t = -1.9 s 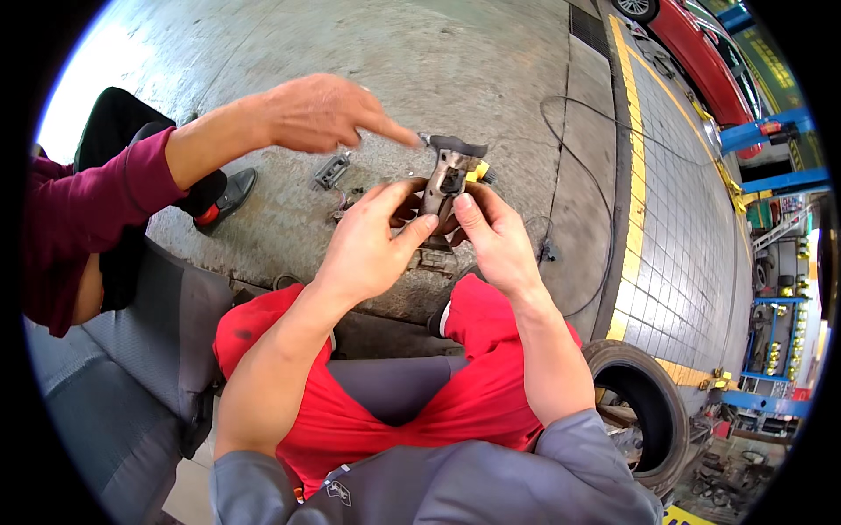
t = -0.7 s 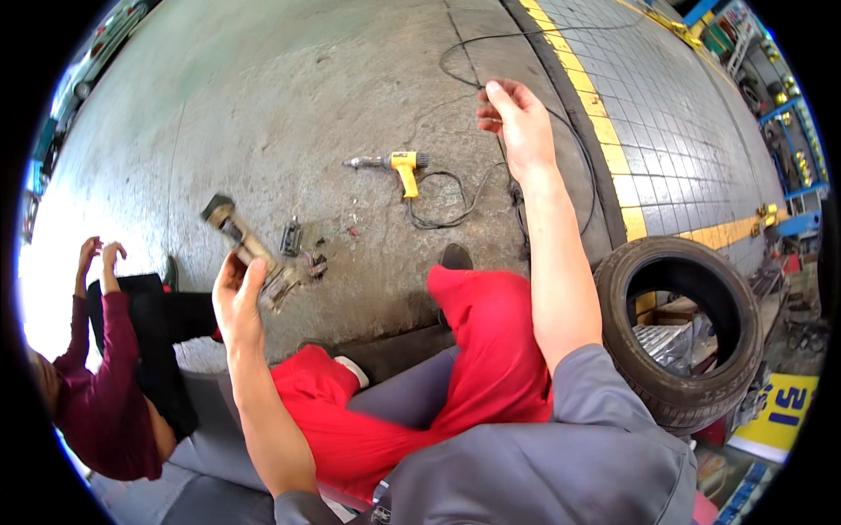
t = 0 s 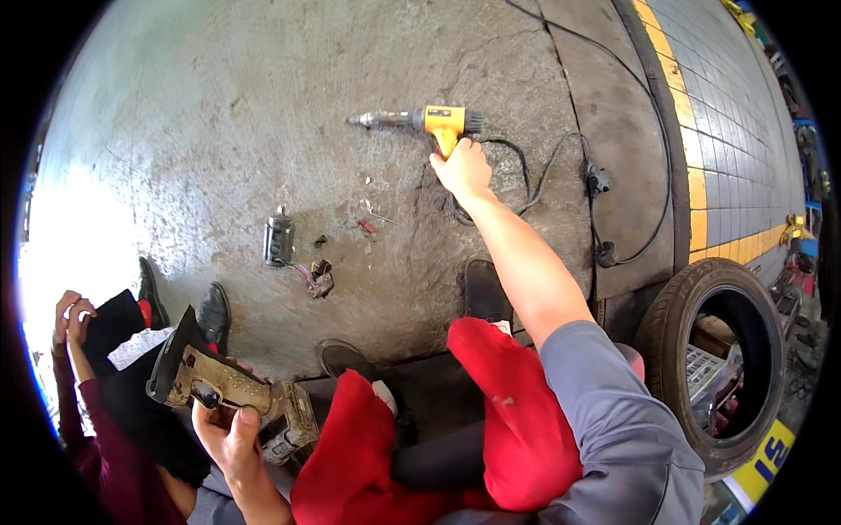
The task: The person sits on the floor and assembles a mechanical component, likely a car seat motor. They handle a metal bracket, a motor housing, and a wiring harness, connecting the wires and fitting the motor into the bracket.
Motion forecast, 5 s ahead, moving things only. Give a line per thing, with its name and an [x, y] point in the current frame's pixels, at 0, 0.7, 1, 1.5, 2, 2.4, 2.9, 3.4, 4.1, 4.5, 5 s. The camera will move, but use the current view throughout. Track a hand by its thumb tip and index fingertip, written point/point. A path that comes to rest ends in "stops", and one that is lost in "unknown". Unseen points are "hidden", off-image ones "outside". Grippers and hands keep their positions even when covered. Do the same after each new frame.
beige tool housing half with white interior: [226, 391] [277, 347] [286, 340] [294, 328] [347, 312] [353, 313] [365, 312] [365, 313] [342, 300] [348, 296] [350, 301]
beige tool housing half with black grip and white interior: [236, 381] [285, 338] [293, 332] [304, 320] [358, 304] [364, 309] [376, 309] [378, 310] [353, 295] [359, 290] [360, 296]
left hand: [247, 412]/[225, 364] [288, 353]/[281, 327] [295, 349]/[290, 325] [302, 340]/[307, 322] [359, 324]/[358, 300] [358, 326]/[358, 303] [368, 324]/[367, 303] [369, 326]/[365, 301] [340, 309]/[344, 292] [358, 332]/[362, 306] [362, 345]/[365, 308]
right hand: [435, 159]/[463, 149] [441, 155]/[472, 141] [441, 141]/[471, 138] [443, 151]/[478, 137] [371, 328]/[372, 307] [363, 334]/[369, 317] [372, 336]/[365, 310] [369, 335]/[364, 309] [358, 335]/[363, 309] [364, 325]/[366, 301] [373, 338]/[366, 303]

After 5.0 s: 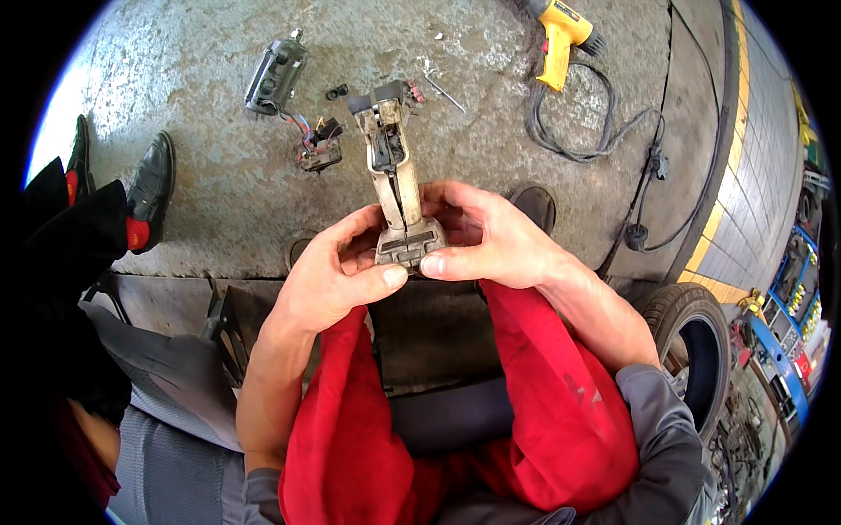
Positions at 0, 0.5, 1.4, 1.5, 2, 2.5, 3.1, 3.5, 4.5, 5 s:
beige tool housing half with white interior: [388, 194] [394, 229] [338, 213] [321, 216] [280, 220] [271, 229] [283, 223] [291, 236] [270, 238] [278, 238]
beige tool housing half with black grip and white interior: [409, 190] [412, 223] [452, 175] [466, 156] [477, 158] [446, 168] [444, 171] [447, 174] [460, 173] [441, 169]
left hand: [401, 274]/[399, 208] [414, 305]/[410, 230] [380, 317]/[379, 227] [358, 312]/[360, 220] [290, 305]/[324, 210] [254, 321]/[323, 216] [302, 340]/[341, 215] [331, 342]/[338, 221] [317, 340]/[328, 220] [309, 321]/[318, 234]
right hand: [424, 267]/[406, 202] [430, 310]/[410, 214] [462, 296]/[440, 194] [464, 254]/[454, 170] [543, 231]/[443, 177] [554, 232]/[417, 190] [562, 241]/[423, 193] [551, 251]/[422, 196] [564, 250]/[413, 211] [471, 218]/[474, 159]

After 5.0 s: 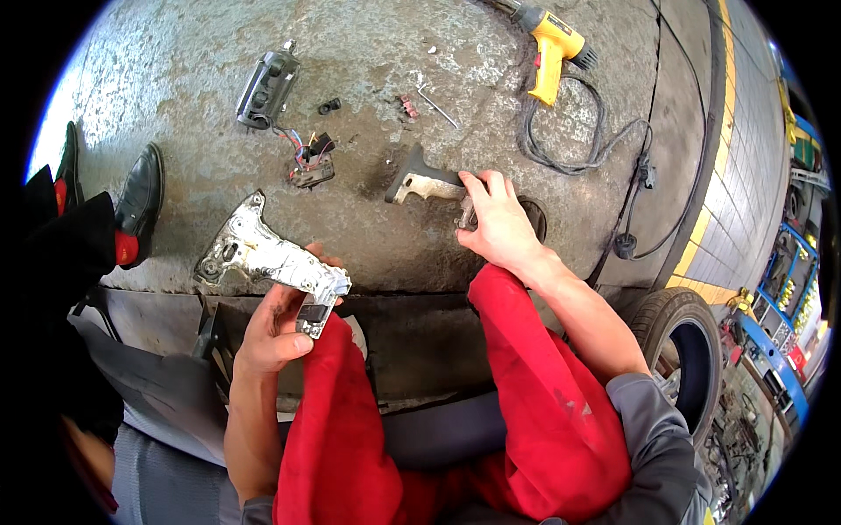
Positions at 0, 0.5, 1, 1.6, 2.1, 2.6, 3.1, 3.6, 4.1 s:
beige tool housing half with white interior: [273, 256] [279, 243] [256, 236] [251, 234] [254, 229] [256, 231] [294, 226] [354, 172] [382, 151]
left hand: [308, 341]/[313, 250] [281, 329]/[321, 243] [246, 313]/[297, 235] [220, 302]/[290, 234] [216, 294]/[284, 234] [218, 301]/[288, 240] [246, 294]/[324, 247] [287, 227]/[339, 218] [278, 166]/[280, 157]
right hand: [465, 232]/[468, 174] [442, 215]/[452, 163] [363, 216]/[371, 192] [353, 193]/[367, 165] [354, 190]/[366, 165] [326, 210]/[324, 203] [314, 227]/[307, 233] [382, 162]/[348, 174] [410, 145]/[374, 154]

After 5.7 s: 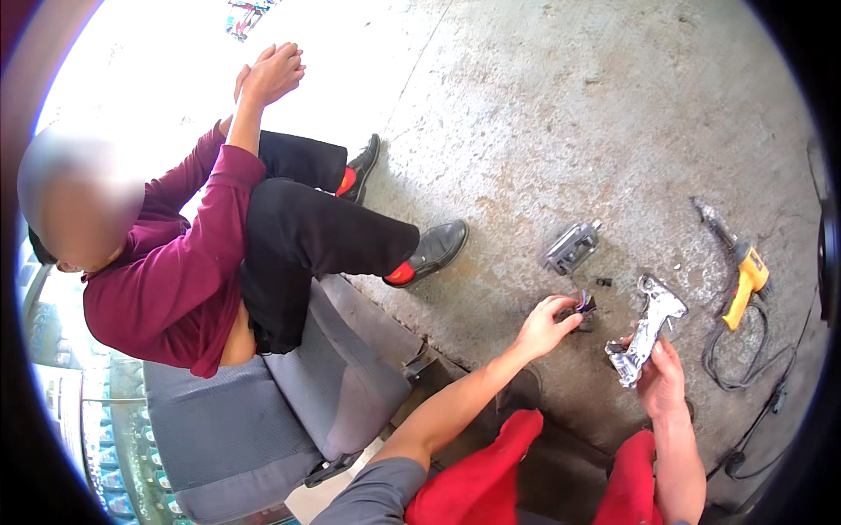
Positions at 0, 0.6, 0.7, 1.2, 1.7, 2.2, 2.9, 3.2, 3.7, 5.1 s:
beige tool housing half with white interior: [648, 331] [667, 335] [667, 335] [661, 341] [649, 345] [650, 344] [657, 341] [684, 342] [684, 343] [665, 351]
left hand: [577, 317]/[571, 301] [583, 312]/[579, 307] [584, 311]/[580, 307] [572, 308]/[585, 313] [567, 304]/[581, 314] [565, 301]/[581, 312] [569, 307]/[579, 310] [569, 313]/[574, 311] [544, 255]/[556, 278] [559, 258]/[568, 270]
right hand: [657, 344]/[642, 329] [676, 347]/[660, 330] [677, 347]/[660, 330] [676, 345]/[653, 336] [664, 347]/[641, 345] [664, 346]/[641, 342] [670, 341]/[648, 337] [701, 339]/[679, 333] [699, 343]/[679, 337] [681, 352]/[659, 349]

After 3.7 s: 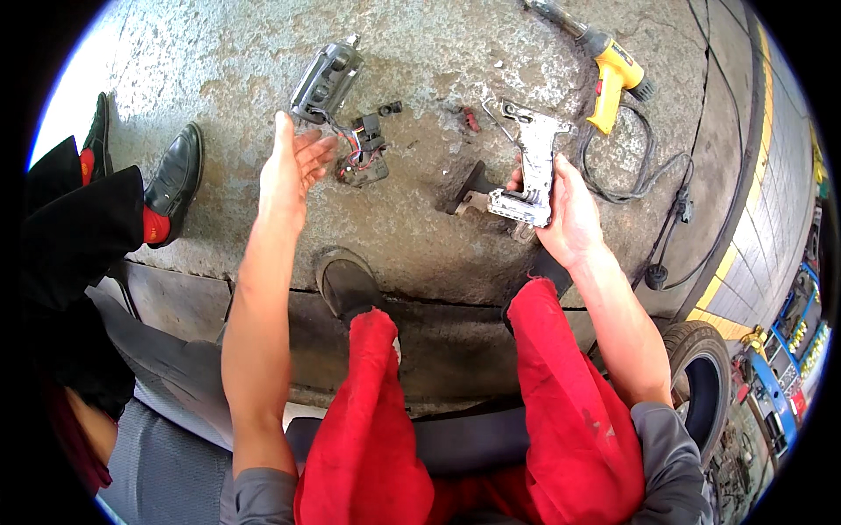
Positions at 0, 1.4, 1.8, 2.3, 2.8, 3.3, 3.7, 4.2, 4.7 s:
beige tool housing half with white interior: [536, 160] [511, 175] [510, 177] [509, 175] [519, 175] [513, 177] [511, 179] [511, 176] [504, 184]
grey cylindrical motor: [326, 81] [338, 98] [337, 143] [403, 214] [437, 265] [318, 153] [318, 149] [327, 149] [318, 149]
wiring harness with black switch and board: [364, 159] [364, 159] [373, 197] [374, 168] [410, 214] [383, 221] stops
left hand: [285, 114]/[323, 135] [309, 108]/[334, 118] [318, 175]/[320, 160] [400, 267]/[359, 200] [420, 317]/[389, 236] [289, 186]/[304, 170] [289, 175]/[309, 167] [302, 173]/[316, 170] [293, 172]/[299, 184]
right hand: [561, 156]/[527, 154] [536, 172]/[502, 175] [535, 173]/[500, 176] [534, 169]/[500, 175] [542, 169]/[508, 172] [539, 168]/[504, 171] [537, 168]/[502, 172] [537, 169]/[502, 172] [532, 174]/[494, 179]

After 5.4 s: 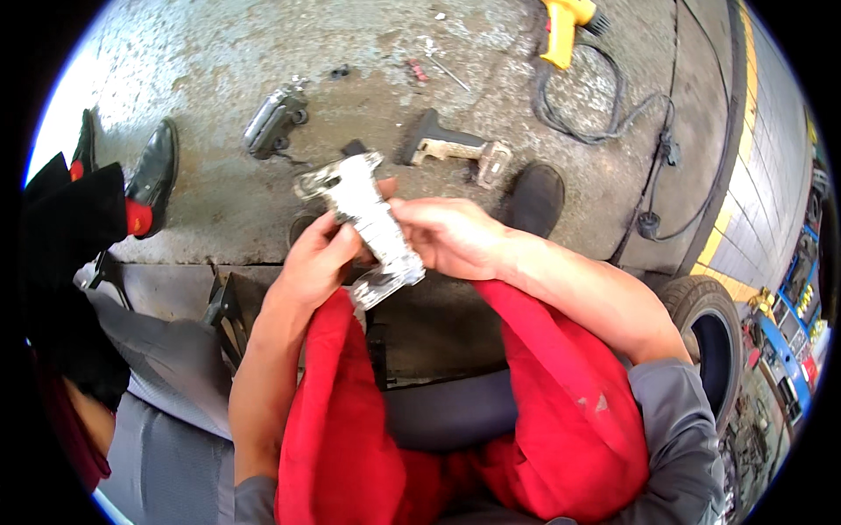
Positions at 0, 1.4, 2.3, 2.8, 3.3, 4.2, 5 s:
beige tool housing half with white interior: [372, 223] [256, 205] [251, 201] stops
beige tool housing half with black grip and white interior: [453, 144] [438, 169] [393, 180] [388, 173] [422, 169] [459, 156] [449, 161]
wiring harness with black switch and board: [355, 150] [355, 150] [355, 150] [336, 190] [335, 179] [368, 159] [339, 189]
left hand: [353, 218]/[380, 195] [241, 204]/[256, 199] [326, 223]/[304, 204] [352, 212]/[340, 185] [345, 191]/[332, 175] [360, 152]/[353, 134] [290, 146]/[260, 126]
right hand: [394, 203]/[369, 221] [445, 178]/[425, 175] [401, 162]/[383, 188] [397, 150]/[375, 178] [430, 152]/[406, 174] [474, 147]/[447, 160] [466, 143]/[434, 154]

